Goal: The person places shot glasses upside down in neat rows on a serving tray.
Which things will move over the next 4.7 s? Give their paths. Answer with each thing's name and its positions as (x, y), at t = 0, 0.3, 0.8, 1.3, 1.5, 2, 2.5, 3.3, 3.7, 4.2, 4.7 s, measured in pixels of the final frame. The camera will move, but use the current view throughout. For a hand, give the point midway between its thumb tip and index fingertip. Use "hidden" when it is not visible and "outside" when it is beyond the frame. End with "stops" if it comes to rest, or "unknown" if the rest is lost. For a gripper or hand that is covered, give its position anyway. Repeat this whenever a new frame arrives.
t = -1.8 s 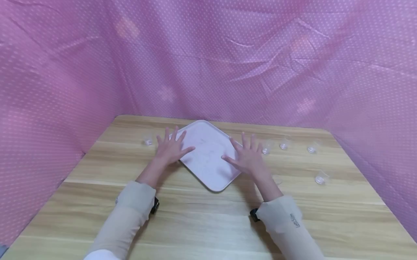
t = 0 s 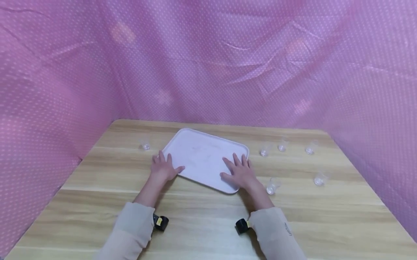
right hand: (219, 165) (221, 166) (221, 171) (222, 166) (222, 166) (240, 157) (238, 161) stops

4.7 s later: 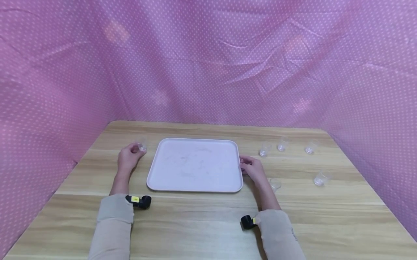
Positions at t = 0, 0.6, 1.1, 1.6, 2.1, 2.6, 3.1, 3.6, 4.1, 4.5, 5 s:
clear shot glass: (142, 147) (145, 147) (148, 143) (152, 139) (156, 144) (159, 144) (159, 148) (159, 155) stops
left hand: (140, 148) (143, 148) (146, 144) (150, 143) (154, 145) (151, 143) (157, 142) (159, 148) (159, 150) (159, 150) (154, 143)

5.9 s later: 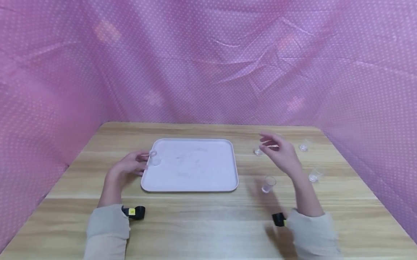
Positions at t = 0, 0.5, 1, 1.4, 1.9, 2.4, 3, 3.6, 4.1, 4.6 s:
clear shot glass: (268, 185) (268, 185) (268, 185) (265, 184) (265, 184) (264, 182) (257, 173) (234, 155) (213, 148) (195, 147)
right hand: (256, 141) (269, 168) (262, 181) (261, 187) (260, 187) (259, 187) (254, 175) (230, 159) (210, 153) (193, 152)

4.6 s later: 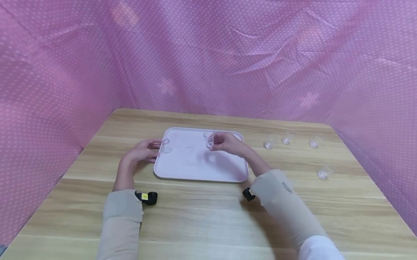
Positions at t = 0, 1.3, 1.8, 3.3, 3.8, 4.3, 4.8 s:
clear shot glass: (209, 141) (188, 140) (179, 144) stops
right hand: (206, 146) (183, 135) (174, 137) (219, 125) (258, 125) (270, 134) (267, 143)

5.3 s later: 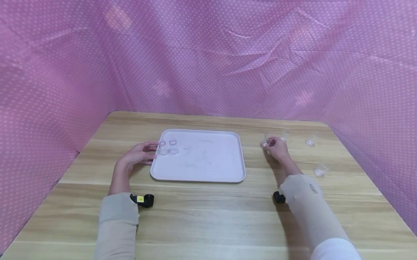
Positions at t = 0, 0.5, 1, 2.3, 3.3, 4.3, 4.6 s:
clear shot glass: (266, 142) (262, 141) (253, 138) (219, 134) (196, 135) (190, 140) (187, 144)
right hand: (262, 143) (258, 142) (247, 139) (214, 138) (196, 138) (185, 137) (182, 139)

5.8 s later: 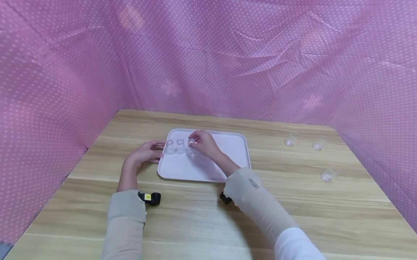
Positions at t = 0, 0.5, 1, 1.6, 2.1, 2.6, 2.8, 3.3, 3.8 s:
right hand: (187, 142) (203, 134) (246, 131) (292, 131) (294, 140) (287, 140) (287, 141) (286, 143) (285, 144)

